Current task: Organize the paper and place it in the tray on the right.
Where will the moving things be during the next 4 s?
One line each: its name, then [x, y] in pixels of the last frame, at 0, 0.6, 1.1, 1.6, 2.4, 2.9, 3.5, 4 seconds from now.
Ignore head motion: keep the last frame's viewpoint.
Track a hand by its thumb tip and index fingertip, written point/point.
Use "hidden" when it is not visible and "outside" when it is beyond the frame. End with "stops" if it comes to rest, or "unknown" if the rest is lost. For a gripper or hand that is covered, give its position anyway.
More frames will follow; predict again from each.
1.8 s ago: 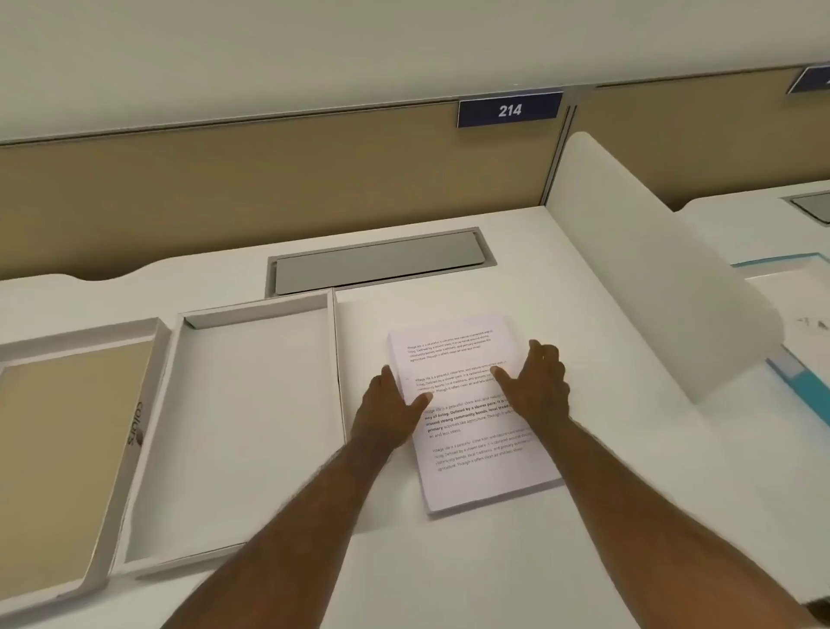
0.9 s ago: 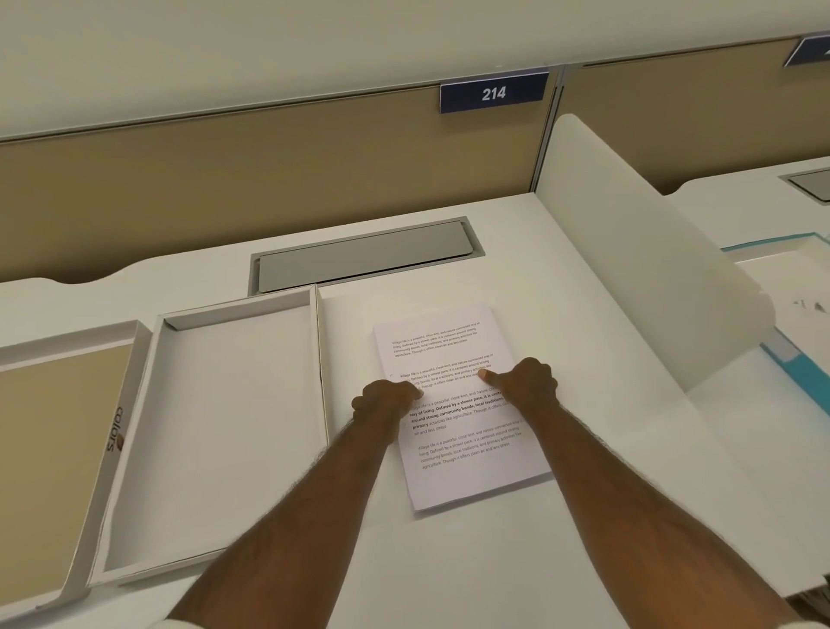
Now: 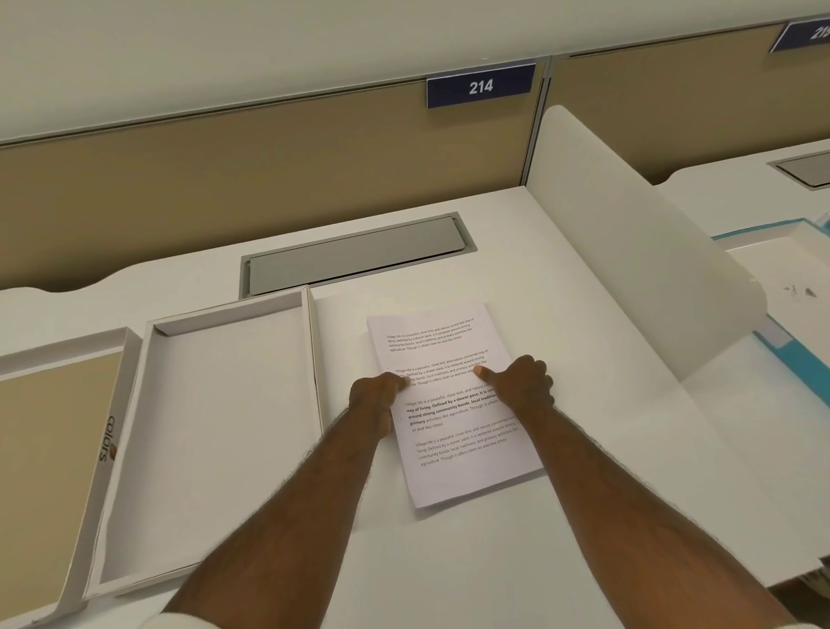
stack of printed paper: [453, 399] [452, 400] [461, 393] [434, 364] [169, 334] [94, 419] [119, 436] [151, 410]
left hand: [413, 388]/[407, 384] [418, 395]/[406, 389] [416, 394]/[401, 375] [390, 369]/[370, 349] [119, 352]/[58, 339] [63, 438]/outside [84, 449]/[50, 436] [90, 443]/[95, 415]
right hand: [476, 366]/[519, 369] [477, 366]/[520, 370] [477, 359]/[505, 359] [473, 325]/[490, 323] [261, 300]/[276, 286] [189, 387]/[201, 366] [209, 411]/[220, 391] [236, 408]/[253, 390]

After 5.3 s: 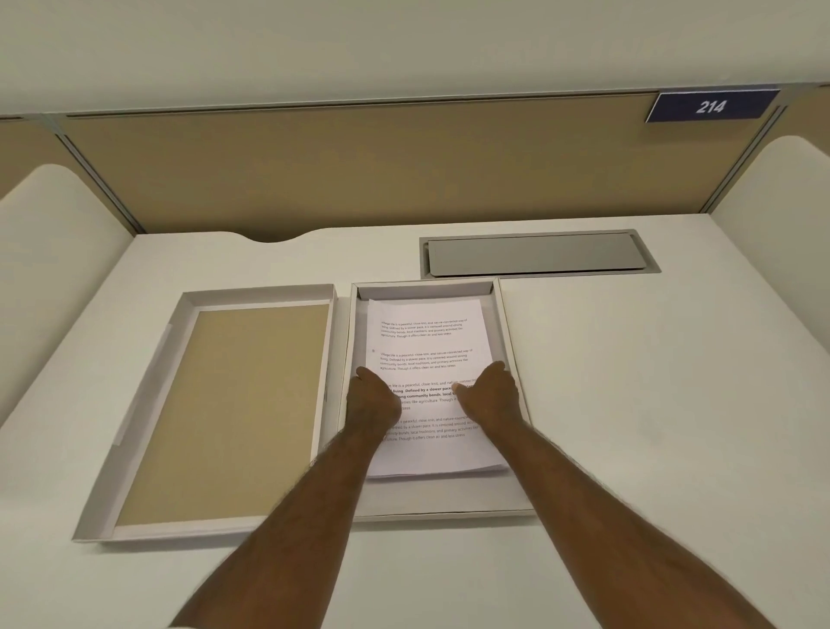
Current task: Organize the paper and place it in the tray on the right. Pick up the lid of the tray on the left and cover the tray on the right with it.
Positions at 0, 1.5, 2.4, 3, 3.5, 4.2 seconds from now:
green and white box lid: [227, 405] [227, 405] [227, 405] [227, 405] [227, 405] [244, 404]
left hand: [383, 397]/[361, 377] [415, 350]/[384, 312] [423, 312]/[412, 303] [419, 316]/[408, 291] [318, 313]/[305, 285] [132, 458]/[107, 440]
right hand: [454, 384]/[492, 373] [444, 386]/[468, 356] [437, 484]/[434, 423] [425, 479]/[429, 409] [354, 422]/[368, 371] [304, 411]/[303, 394]

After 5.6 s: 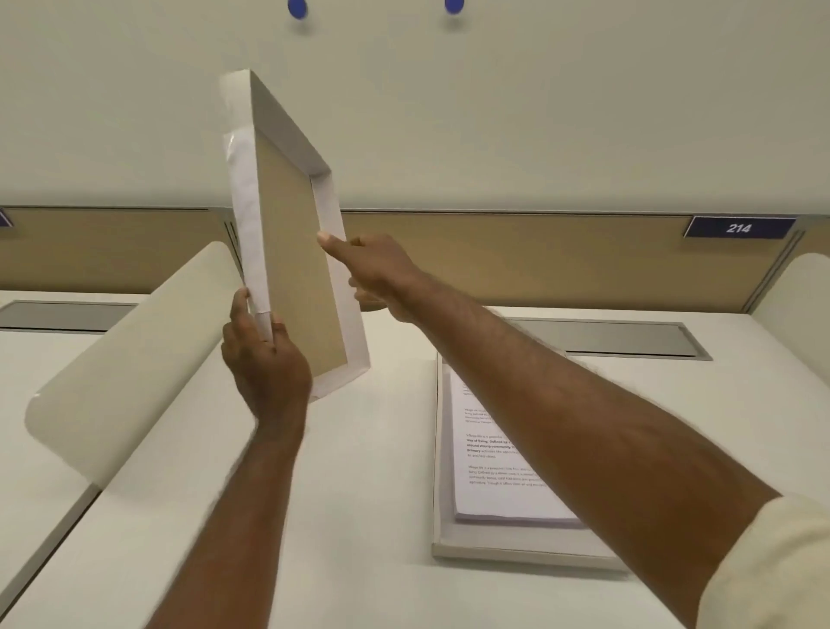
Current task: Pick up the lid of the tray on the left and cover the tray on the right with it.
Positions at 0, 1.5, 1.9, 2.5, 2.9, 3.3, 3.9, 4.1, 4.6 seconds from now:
green and white box lid: [293, 240] [489, 328] [500, 384] [511, 403] [509, 420] [507, 432] [512, 443] stops
left hand: [274, 322]/[248, 294] [424, 321]/[433, 331] [435, 357]/[427, 350] [442, 377]/[434, 370] [440, 392]/[431, 383] [437, 406]/[428, 396] [438, 421]/[428, 407] [439, 424]/[427, 405] [450, 417]/[450, 395]
right hand: [313, 234]/[335, 264] [577, 300]/[564, 315] [576, 350]/[574, 342] [579, 366]/[576, 359] [581, 384]/[578, 376] [584, 402]/[583, 394] [584, 415]/[586, 397] [582, 416]/[583, 399] [566, 414]/[572, 394]

